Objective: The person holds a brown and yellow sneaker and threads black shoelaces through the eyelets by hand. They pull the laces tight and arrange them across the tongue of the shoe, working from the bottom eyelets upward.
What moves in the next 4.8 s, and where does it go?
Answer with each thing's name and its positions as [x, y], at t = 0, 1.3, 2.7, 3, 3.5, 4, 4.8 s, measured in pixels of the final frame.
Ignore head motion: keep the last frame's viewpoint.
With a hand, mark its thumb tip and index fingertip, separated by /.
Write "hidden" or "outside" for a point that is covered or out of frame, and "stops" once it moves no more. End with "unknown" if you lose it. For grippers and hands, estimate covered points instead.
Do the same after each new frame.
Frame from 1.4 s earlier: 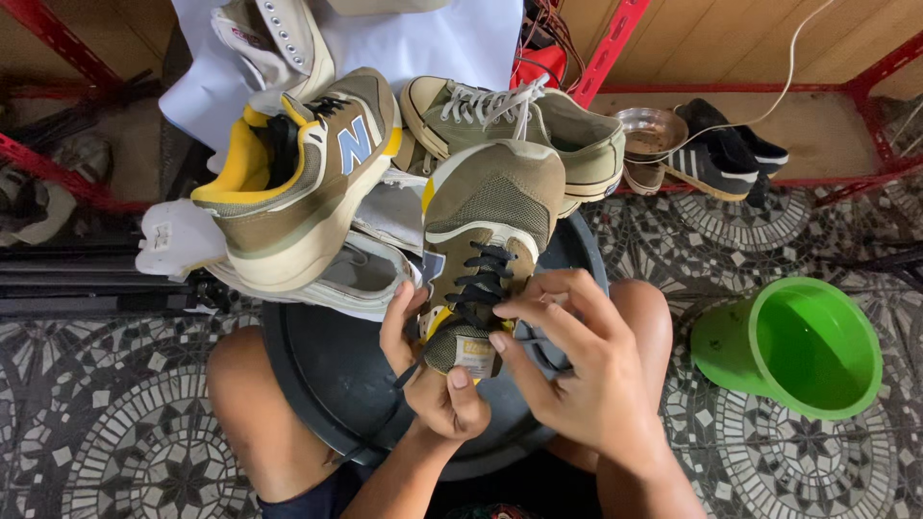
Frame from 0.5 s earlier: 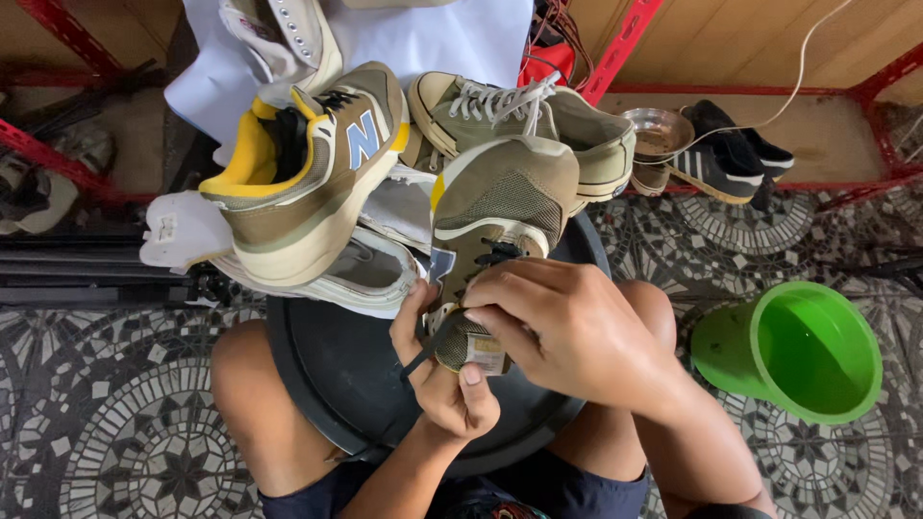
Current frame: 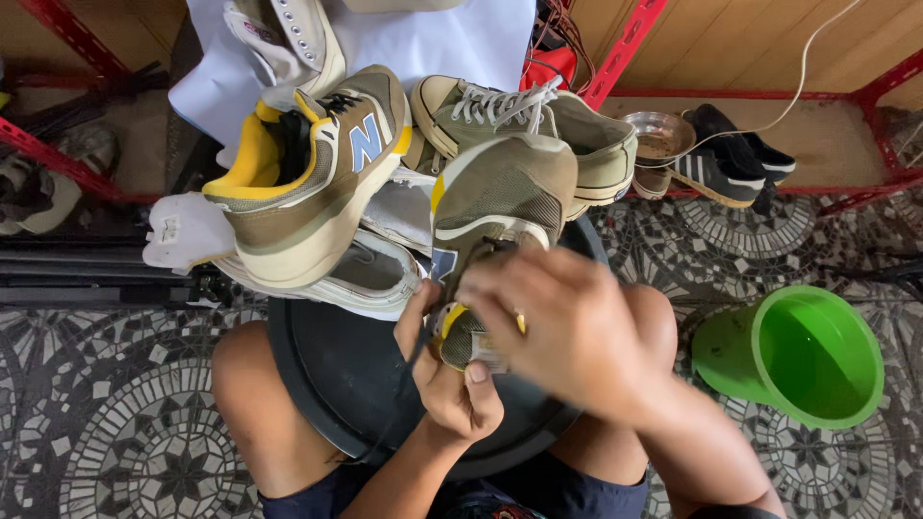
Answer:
brown and yellow sneaker: [493, 238] [491, 252] [480, 269] [480, 270] [486, 266] [478, 275] [474, 255]
black shoelace: [495, 251] [484, 289] [474, 297] [474, 301] [479, 294] [469, 309] [458, 291]
left hand: [472, 366]/[486, 320] [459, 368]/[418, 295] [432, 334]/[442, 334] [431, 332]/[439, 338] [389, 372]/[389, 375] [423, 371]/[460, 311] [435, 321]/[426, 298]
right hand: [468, 289]/[466, 285] [511, 314]/[551, 242] [508, 300]/[514, 225] [509, 303]/[518, 228] [518, 298]/[527, 227] [512, 311]/[519, 233] [500, 336]/[511, 321]

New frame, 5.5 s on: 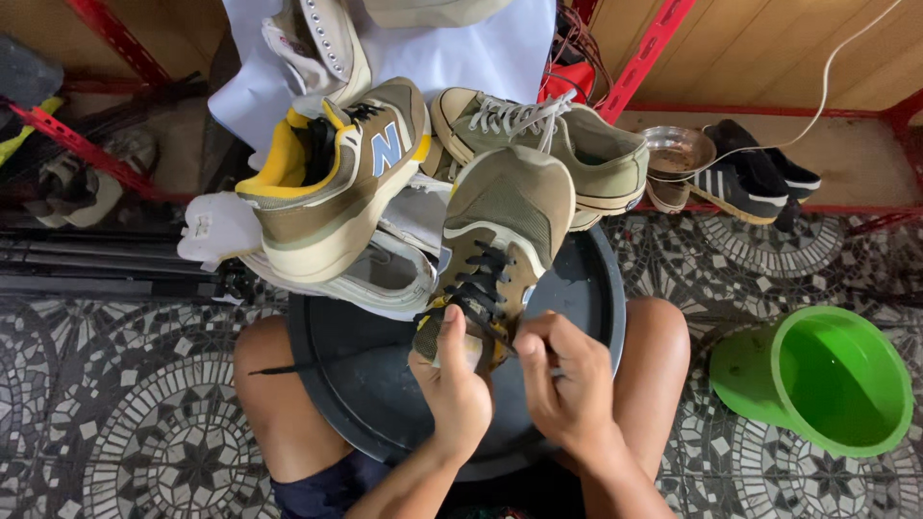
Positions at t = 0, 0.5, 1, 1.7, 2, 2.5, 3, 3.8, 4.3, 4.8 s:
brown and yellow sneaker: [495, 254] [483, 230] [495, 256] [501, 258] [490, 255] [473, 254] [478, 259] [452, 241] [467, 242] [491, 250]
black shoelace: [476, 287] [463, 272] [472, 297] [482, 293] [469, 294] [453, 291] [460, 296] [427, 278] [444, 279] [470, 279]
left hand: [456, 316]/[465, 315] [466, 334]/[438, 306] [475, 372]/[429, 333] [509, 343]/[490, 306] [489, 323]/[487, 306] [476, 323]/[447, 292] [487, 347]/[470, 302] [457, 303]/[446, 296] [477, 309]/[471, 312] [503, 321]/[500, 310]
right hand: [528, 337]/[523, 352] [529, 374]/[533, 380] [502, 353]/[496, 366] [473, 343]/[476, 337] [480, 349]/[488, 314] [500, 340]/[515, 335] [504, 338]/[508, 326] [472, 370]/[486, 352] [485, 343]/[494, 354] [520, 286]/[533, 295]

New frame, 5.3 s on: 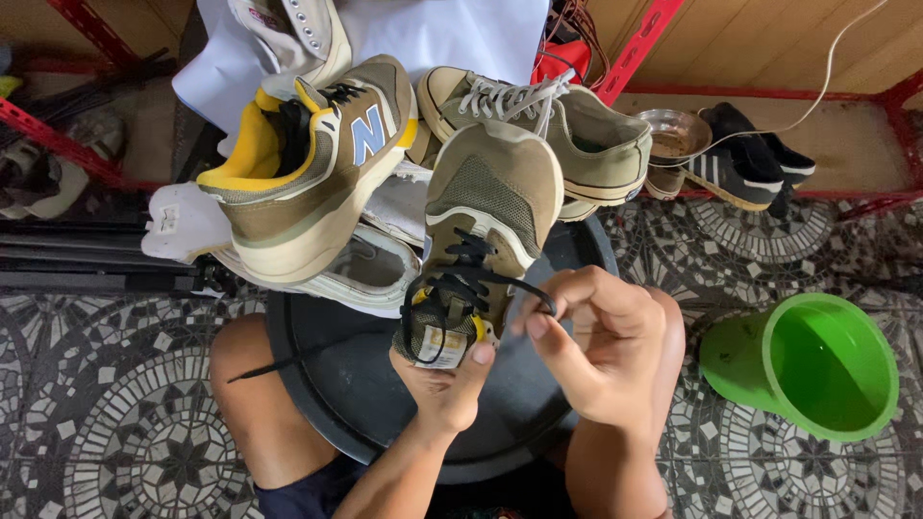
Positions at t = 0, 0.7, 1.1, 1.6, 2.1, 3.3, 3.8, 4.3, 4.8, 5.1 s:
brown and yellow sneaker: [480, 242] [488, 240] [478, 238] [472, 237] [470, 235] [537, 259] [552, 256] [549, 254] [515, 249] [528, 244]
black shoelace: [461, 280] [464, 274] [456, 272] [449, 271] [449, 268] [497, 296] [494, 297] [490, 296] [454, 304] [461, 303]
left hand: [490, 340]/[484, 334] [506, 318]/[493, 293] [495, 312]/[484, 298] [488, 311]/[479, 299] [486, 310]/[475, 291] [488, 342]/[487, 304] [479, 326]/[465, 374] [489, 312]/[470, 362] [485, 311]/[510, 327] [491, 315]/[473, 362]
right hand: [531, 310]/[550, 331] [494, 294]/[518, 285] [510, 376]/[522, 353] [498, 358]/[520, 335] [516, 354]/[507, 349] [676, 284]/[661, 265] [513, 307]/[515, 305] [519, 310]/[519, 303] [484, 322]/[509, 312] [482, 305]/[494, 299]

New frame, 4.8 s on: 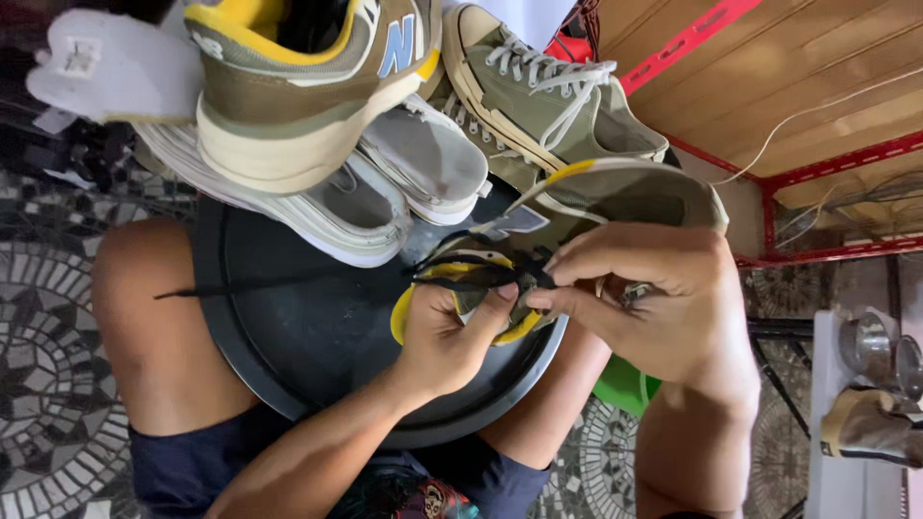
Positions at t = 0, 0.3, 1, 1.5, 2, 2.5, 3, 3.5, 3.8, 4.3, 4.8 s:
left hand: [512, 285]/[528, 306] [513, 291]/[480, 336] [507, 289]/[491, 328] [501, 293]/[479, 330] [497, 288]/[479, 326] [503, 288]/[490, 324] [505, 286]/[479, 325] [504, 289]/[467, 326] [505, 285]/[472, 326] [505, 276]/[473, 324] [503, 274]/[463, 322]
right hand: [529, 298]/[560, 292] [523, 279]/[538, 275] [516, 279]/[537, 274] [520, 273]/[516, 280] [525, 268]/[512, 271] [531, 268]/[513, 277] [532, 269]/[518, 275] [533, 270]/[518, 283] [534, 272]/[525, 273] [531, 267]/[525, 266] [543, 265]/[532, 257]

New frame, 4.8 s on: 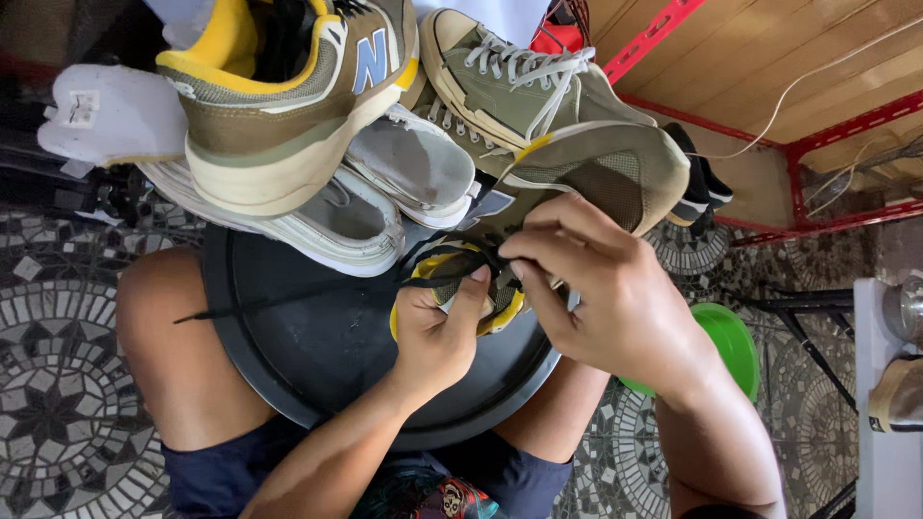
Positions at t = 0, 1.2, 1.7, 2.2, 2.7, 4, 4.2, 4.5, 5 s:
brown and yellow sneaker: [537, 208] [515, 203] [510, 203] [511, 207] [509, 194] [504, 201] stops
black shoelace: [469, 258] [481, 241] [476, 249] stops
left hand: [486, 269]/[448, 319] [456, 267]/[431, 317] [451, 276]/[447, 326] [453, 272]/[455, 325] [452, 270]/[438, 329] [445, 264]/[470, 306] [452, 282]/[430, 334] [445, 264]/[459, 297] [432, 280]/[450, 308]
right hand: [518, 258]/[506, 251] [486, 279]/[487, 276] [490, 283]/[483, 286] [494, 287]/[492, 292] [482, 303]/[523, 274] [519, 318]/[533, 289] [481, 310]/[509, 297] [499, 312]/[500, 308] [484, 312]/[503, 290]

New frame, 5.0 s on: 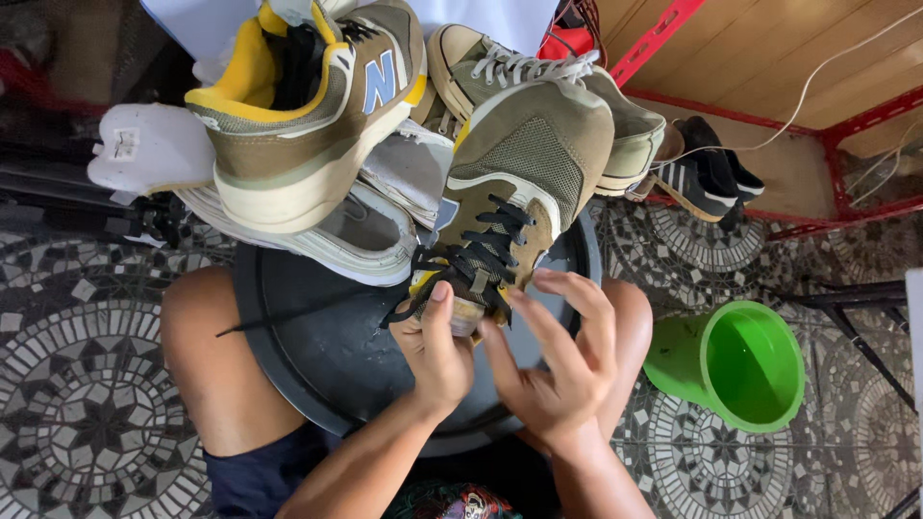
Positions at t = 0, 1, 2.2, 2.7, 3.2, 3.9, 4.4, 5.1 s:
brown and yellow sneaker: [508, 209] [495, 212] [477, 202] [487, 205] [479, 202] [501, 210] [511, 218] [527, 227]
black shoelace: [480, 254] [473, 256] [453, 249] [464, 247] [462, 243] [483, 253] [488, 262] [513, 269]
left hand: [444, 287]/[463, 314] [439, 289]/[467, 322] [425, 284]/[424, 334] [447, 289]/[463, 286] [432, 310]/[434, 299] [459, 304]/[474, 281] [459, 306]/[478, 323] [480, 314]/[497, 339]
right hand: [493, 317]/[510, 295] [512, 302]/[510, 307] [516, 320]/[520, 325] [527, 318]/[529, 295] [520, 321]/[519, 323] [509, 309]/[515, 305] [540, 324]/[534, 327] [553, 282]/[540, 280]

